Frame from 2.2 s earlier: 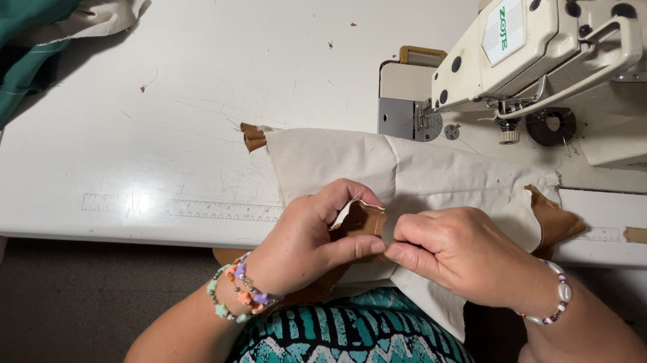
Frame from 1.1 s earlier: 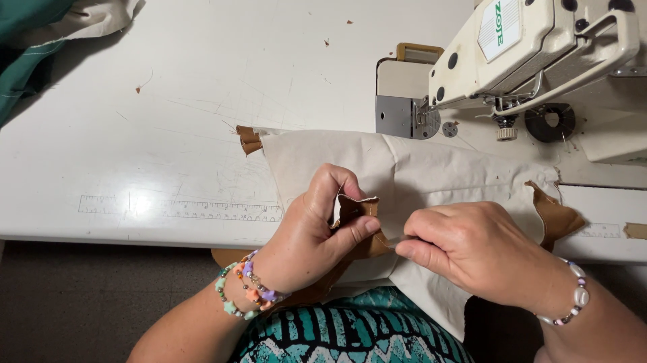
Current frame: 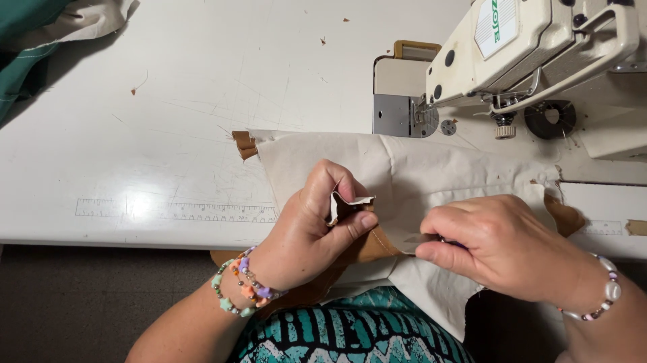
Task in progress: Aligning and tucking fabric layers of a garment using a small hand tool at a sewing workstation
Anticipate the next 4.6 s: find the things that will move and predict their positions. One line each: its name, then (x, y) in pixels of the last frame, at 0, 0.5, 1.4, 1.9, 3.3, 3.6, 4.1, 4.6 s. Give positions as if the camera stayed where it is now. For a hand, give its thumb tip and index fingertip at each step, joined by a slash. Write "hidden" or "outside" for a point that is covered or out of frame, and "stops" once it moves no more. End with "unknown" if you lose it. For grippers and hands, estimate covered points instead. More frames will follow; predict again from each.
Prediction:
brown and cream fabric garment: (399, 202) (397, 202) (395, 204) (385, 208) (367, 236) stops
blue-handled thread snips: (430, 244) (419, 248) (424, 241) (455, 232) (374, 207) (377, 203) (375, 206) (391, 206)
left hand: (370, 216)/(346, 203) (365, 209)/(339, 199) (352, 197)/(327, 189) (331, 179)/(312, 171) (366, 222)/(358, 187) (365, 224)/(356, 188) (366, 225)/(357, 188) (366, 220)/(376, 205)
right hand: (419, 252)/(439, 246) (419, 255)/(438, 253) (424, 250)/(456, 246) (427, 255)/(434, 224) (381, 207)/(394, 210) (380, 209)/(393, 209) (378, 210)/(393, 208) (393, 216)/(411, 213)

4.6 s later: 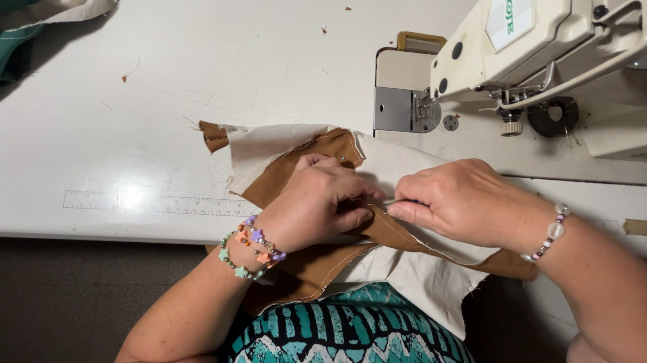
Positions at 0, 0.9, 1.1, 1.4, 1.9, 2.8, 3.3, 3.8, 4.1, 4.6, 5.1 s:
brown and cream fabric garment: (372, 232) (378, 235) (379, 235) (379, 237) (384, 241) (398, 239) (404, 246) (406, 246) (412, 240) (409, 247) (412, 248)
blue-handled thread snips: (392, 203) (399, 216) (396, 216) (395, 216) (400, 218) (411, 221) (431, 222) (427, 224) (428, 222) (435, 221) (431, 229)
left hand: (367, 216)/(378, 201) (381, 227)/(371, 221) (382, 226)/(361, 228) (384, 229)/(364, 229) (387, 226)/(378, 222) (395, 229)/(390, 223) (408, 233)/(397, 231) (410, 233)/(400, 235) (413, 222)/(399, 223) (416, 235)/(404, 240) (410, 234)/(409, 229)
right hand: (394, 213)/(412, 210) (402, 227)/(434, 227) (400, 224)/(431, 224) (401, 220)/(437, 216) (402, 220)/(436, 215) (419, 224)/(452, 225) (427, 233)/(460, 227) (422, 232)/(462, 230) (434, 225)/(470, 230) (434, 228)/(475, 224) (437, 231)/(478, 235)

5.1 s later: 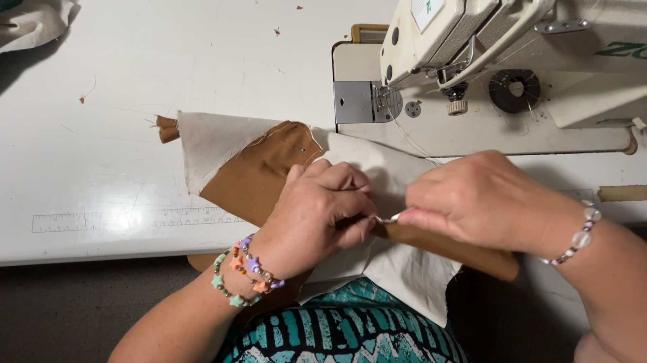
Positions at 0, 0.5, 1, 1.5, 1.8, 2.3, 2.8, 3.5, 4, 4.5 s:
brown and cream fabric garment: (376, 237) (378, 237) (378, 238) (377, 243) (383, 230) (353, 196) (313, 199) (320, 221) (322, 223) (315, 221)
blue-handled thread snips: (396, 217) (403, 207) (405, 206) (412, 203) (417, 201) (405, 241) (325, 286) (342, 198) (334, 201) (354, 188)
left hand: (374, 224)/(372, 218) (380, 224)/(370, 225) (380, 221)/(371, 230) (381, 225)/(369, 232) (374, 217)/(377, 214) (363, 223)/(360, 217) (298, 179)/(305, 196) (324, 205)/(316, 200) (330, 210)/(323, 197) (320, 205)/(318, 203)
right hand: (403, 218)/(442, 218) (406, 216)/(424, 208) (403, 214)/(443, 203) (425, 205)/(429, 227) (422, 219)/(452, 203) (385, 259)/(391, 235) (312, 310)/(324, 268) (334, 207)/(358, 199) (327, 208)/(361, 209) (350, 201)/(371, 187)

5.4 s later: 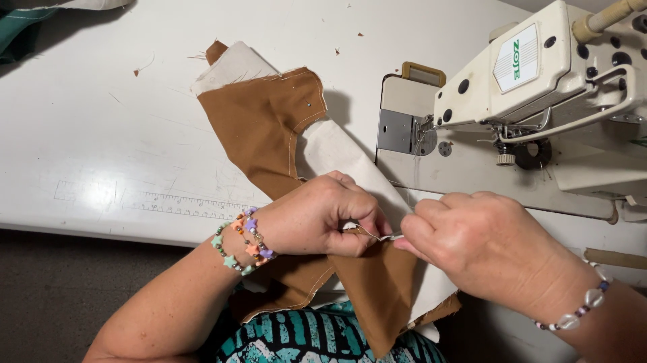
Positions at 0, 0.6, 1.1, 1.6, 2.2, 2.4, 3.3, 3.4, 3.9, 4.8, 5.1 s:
brown and cream fabric garment: (354, 262) (360, 261) (360, 261) (360, 260) (343, 191) (342, 195) (339, 194) (339, 195) (339, 193) (369, 201) (357, 208)
blue-handled thread snips: (396, 237) (417, 237) (416, 236) (412, 242) (448, 219) (448, 228) (431, 246) (425, 251) (489, 220) (574, 179) (574, 179)
left hand: (374, 239)/(365, 240) (367, 238)/(360, 238) (366, 237)/(361, 237) (370, 233)/(367, 234) (419, 299)/(390, 260) (410, 282)/(403, 264) (403, 261)/(389, 252) (400, 259)/(383, 253) (408, 263)/(391, 258) (339, 193)/(335, 183) (291, 148)/(295, 136)
right hand: (397, 240)/(434, 243) (416, 246)/(444, 240) (415, 245)/(449, 240) (409, 253)/(448, 245) (437, 236)/(456, 224) (436, 248)/(460, 233) (419, 251)/(452, 250) (436, 246)/(451, 264) (432, 259)/(440, 275) (505, 247)/(481, 207) (451, 256)/(436, 246)

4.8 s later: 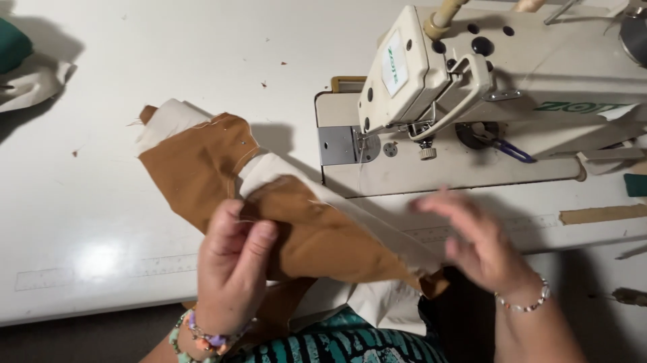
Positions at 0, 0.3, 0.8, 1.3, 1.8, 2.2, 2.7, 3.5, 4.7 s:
brown and cream fabric garment: (298, 227) (278, 239) (266, 191) (222, 213) (256, 229) (282, 240) (286, 238) (279, 279) (276, 301)
left hand: (265, 227)/(261, 217) (167, 209)/(165, 198) (331, 333)/(330, 256) (95, 229)/(99, 207) outside (105, 140)/(83, 139) (330, 178)/(315, 141) (295, 194)/(289, 191) (316, 282)/(309, 272)
right hand: (446, 239)/(422, 203) (403, 258)/(388, 251) (377, 186)/(360, 173) (356, 214)/(333, 187) (567, 225)/(564, 193) (451, 263)/(457, 236) (367, 207)/(379, 178) (335, 262)/(344, 250) (338, 259)/(342, 234)

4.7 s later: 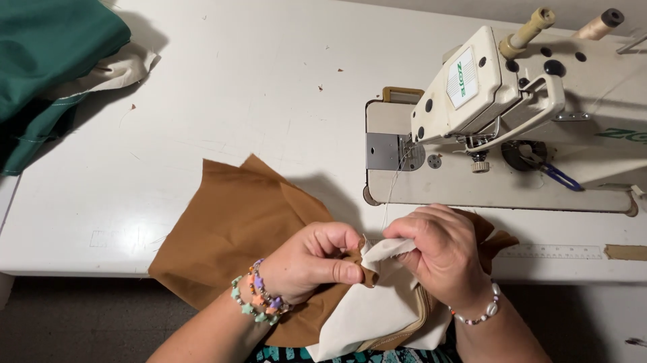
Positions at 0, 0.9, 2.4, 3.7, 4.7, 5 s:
brown and cream fabric garment: (323, 287) (339, 298) (356, 290) (359, 286) (380, 228) (376, 223)
left hand: (361, 275)/(354, 266) (354, 276)/(363, 271) (384, 274)/(385, 269) (384, 254)/(381, 237) (394, 255)/(399, 253) (395, 250)/(396, 250)
right hand: (389, 255)/(390, 233) (382, 239)/(384, 225) (394, 284)/(396, 262) (409, 281)/(409, 264) (516, 134)/(530, 108) (507, 122)/(521, 107)

